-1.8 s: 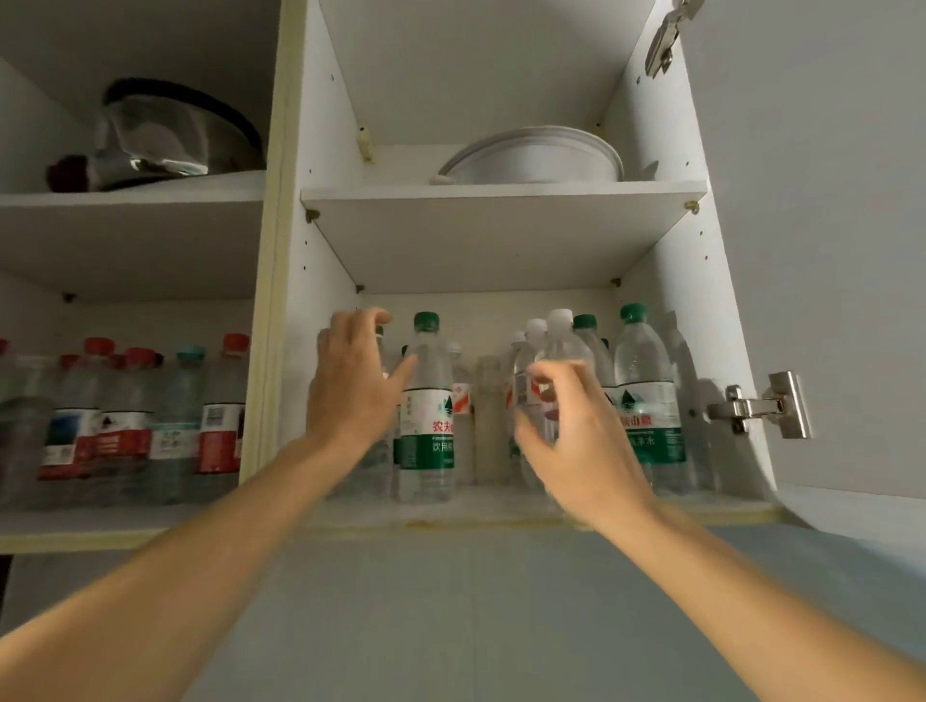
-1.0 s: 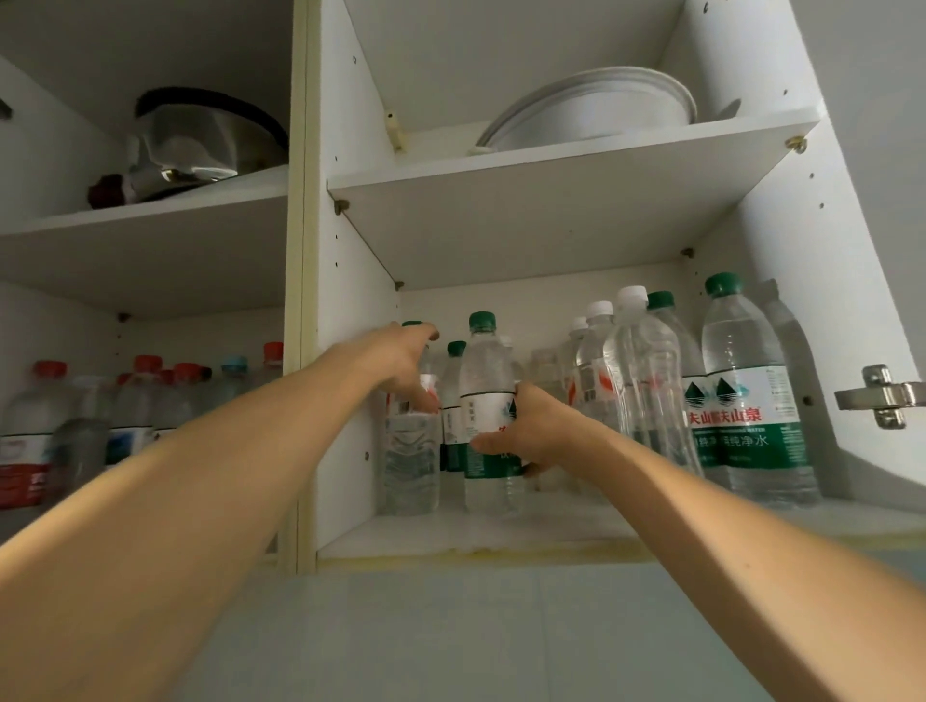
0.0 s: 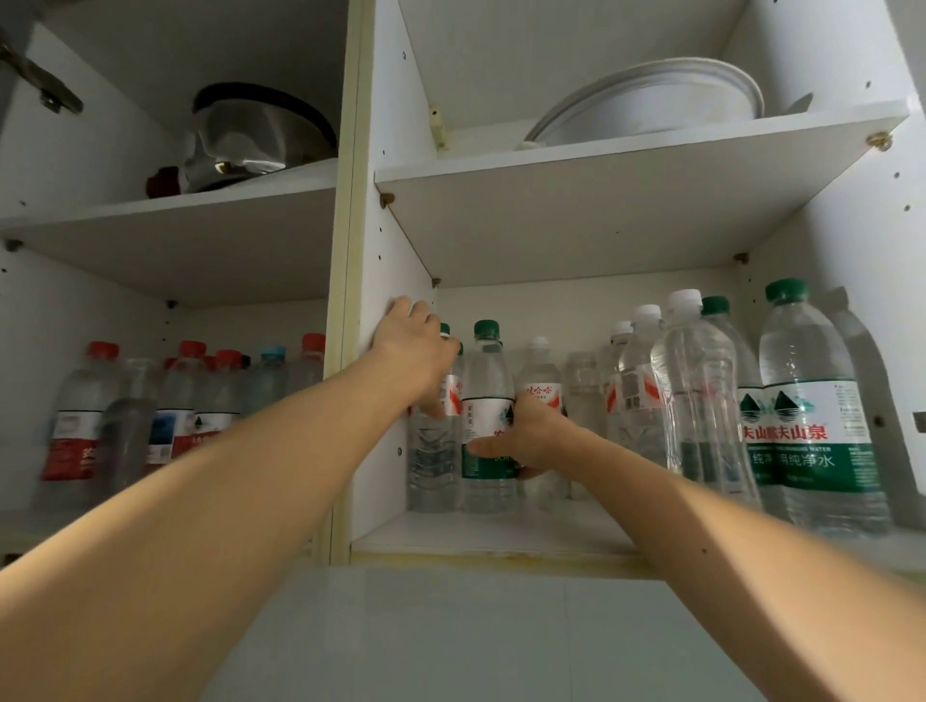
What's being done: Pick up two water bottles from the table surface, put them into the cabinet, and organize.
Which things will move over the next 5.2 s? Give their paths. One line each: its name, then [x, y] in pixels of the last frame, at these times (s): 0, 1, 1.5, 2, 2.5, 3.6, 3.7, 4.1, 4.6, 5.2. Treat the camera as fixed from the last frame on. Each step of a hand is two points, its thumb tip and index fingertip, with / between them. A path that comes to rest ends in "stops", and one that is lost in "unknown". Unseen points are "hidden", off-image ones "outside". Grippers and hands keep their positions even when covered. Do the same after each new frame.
green-capped bottle with red and white label: [434, 424] [441, 398] stops
green-capped bottle with green label: [488, 418] [504, 428] stops
clear unlabeled bottle with white cap: [702, 398] [694, 416] [581, 417] [573, 417] [547, 420] [545, 428] [547, 429] [557, 455] stops
white-capped bottle with red and white label: [647, 388] [658, 404] [664, 413] [650, 410] [624, 414] [600, 415] [620, 420] stops
green-capped bottle with green label: [744, 398] [744, 398] [744, 398] [744, 398] [744, 398] [744, 398] [744, 398] [744, 398] [776, 409] [758, 411]
green-capped bottle with green label: [816, 408] [816, 408] [816, 408] [816, 408] [816, 408] [816, 408] [816, 408] [816, 408] [838, 404] [848, 393]
left hand: [448, 414]/[442, 341] [712, 374]/[627, 304] [594, 389]/[555, 333] [594, 406]/[588, 322] [565, 405]/[562, 331] [565, 406]/[552, 334] [577, 394]/[552, 322] [732, 371]/[681, 294] [781, 424]/[736, 346] [676, 324]/[645, 290]
right hand: [467, 448]/[495, 423] [656, 435]/[699, 387] [654, 399]/[676, 351] [622, 381]/[644, 320] [603, 418]/[611, 393] [590, 419]/[610, 380] [602, 398]/[626, 359] [789, 409]/[845, 331] [853, 452]/[787, 331] [826, 458]/[807, 363]

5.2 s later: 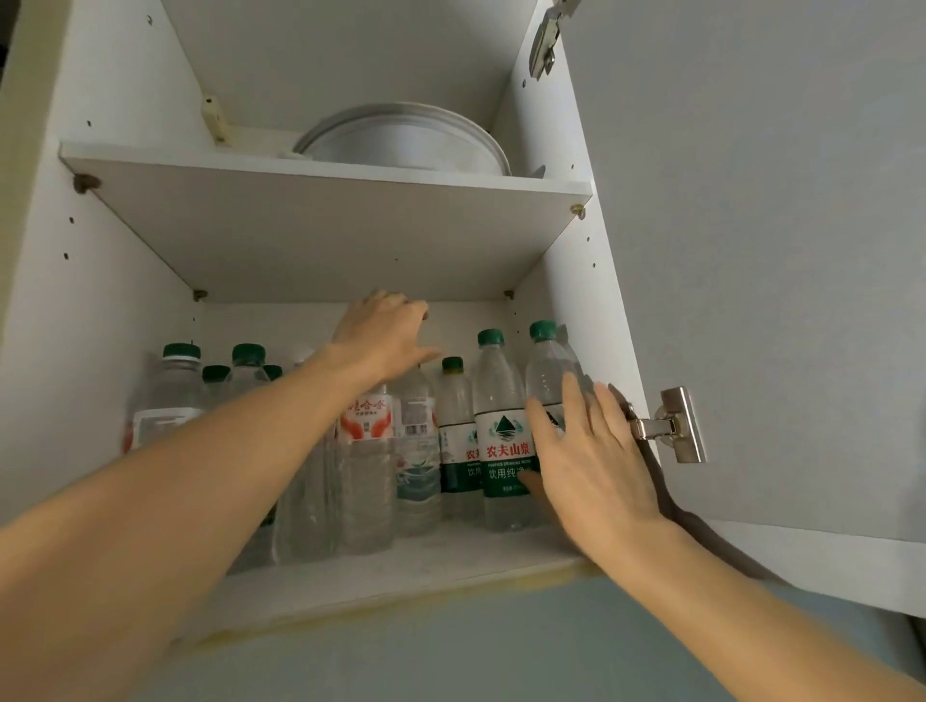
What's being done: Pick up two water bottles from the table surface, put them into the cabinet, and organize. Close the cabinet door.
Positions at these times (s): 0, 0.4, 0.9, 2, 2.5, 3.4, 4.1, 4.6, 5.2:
white-capped bottle with barcode label: [417, 441] [425, 439] [437, 438] [423, 445] [423, 445] [416, 389] [427, 433] [417, 431] [413, 422]
green-capped bottle with green label: [501, 430] [501, 430] [501, 430] [492, 429] [477, 432] [475, 433] [472, 430] stops
green-capped bottle with green label: [553, 412] [554, 411] [556, 411] [551, 425] [529, 426] [522, 426] [519, 409] [521, 424] [521, 424]
left hand: [444, 350]/[421, 317] [426, 359]/[407, 351] [437, 346]/[420, 350] [495, 341]/[481, 333] [478, 339]/[478, 332] [479, 502]/[460, 428] [456, 474]/[433, 408] [380, 513]/[362, 429] [401, 416]/[370, 390]
right hand: [547, 467]/[533, 387] [518, 465]/[535, 399] [536, 463]/[537, 405] [523, 394]/[540, 375] [513, 392]/[522, 370] [486, 491]/[536, 430] [454, 470]/[494, 428] [390, 492]/[426, 437] [474, 430]/[504, 430]

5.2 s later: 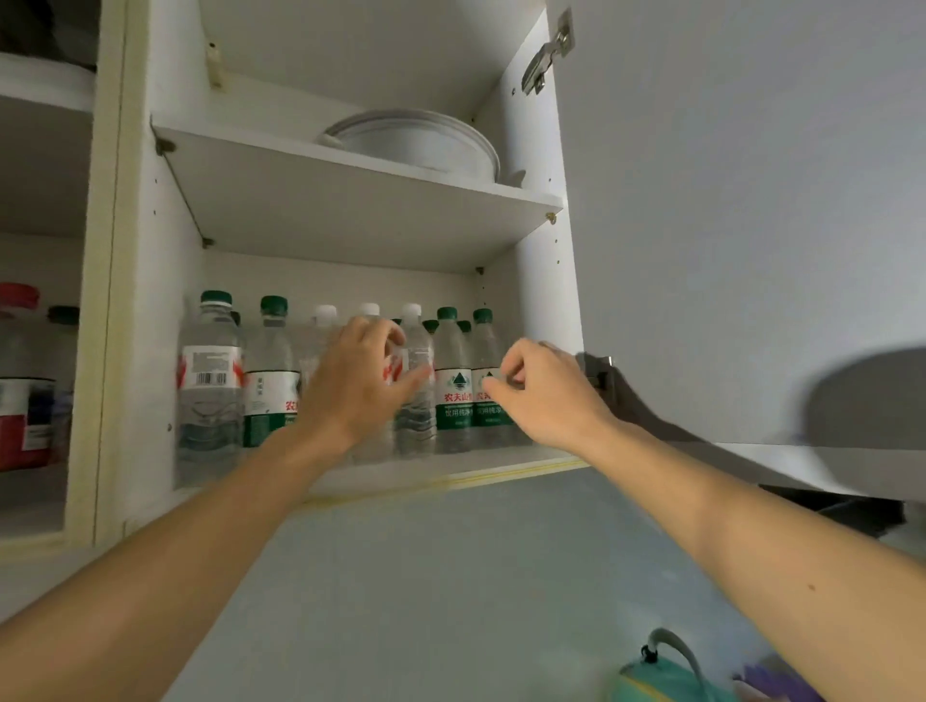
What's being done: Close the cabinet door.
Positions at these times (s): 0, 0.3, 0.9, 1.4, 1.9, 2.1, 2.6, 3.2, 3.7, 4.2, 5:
gray cabinet door: [752, 232] [752, 232] outside outside hidden outside [405, 104] [431, 227] [340, 163] stops
left hand: [434, 364]/[405, 344] [597, 311]/[577, 308] outside outside unknown
right hand: [484, 376]/[503, 377] [732, 268]/[733, 260] outside unknown

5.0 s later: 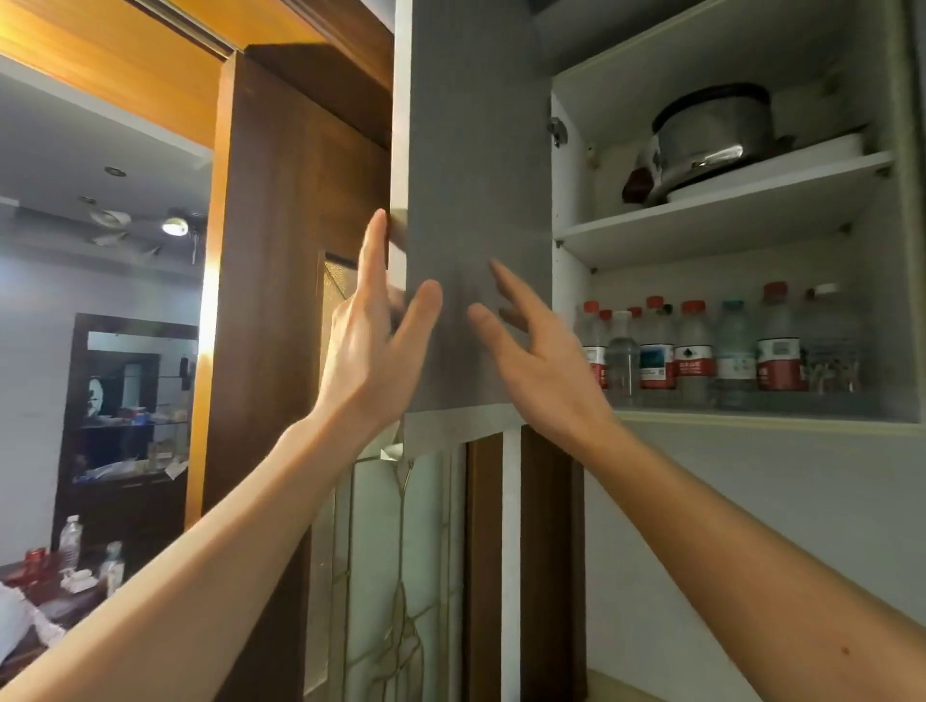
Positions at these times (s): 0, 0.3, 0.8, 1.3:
gray cabinet door: [470, 217] [617, 200] [710, 230] [705, 249]
left hand: [434, 279]/[387, 214] [608, 287]/[606, 239] [834, 324]/[781, 276] [866, 351]/[810, 309]
right hand: [471, 303]/[493, 250] [626, 270]/[669, 188] outside outside

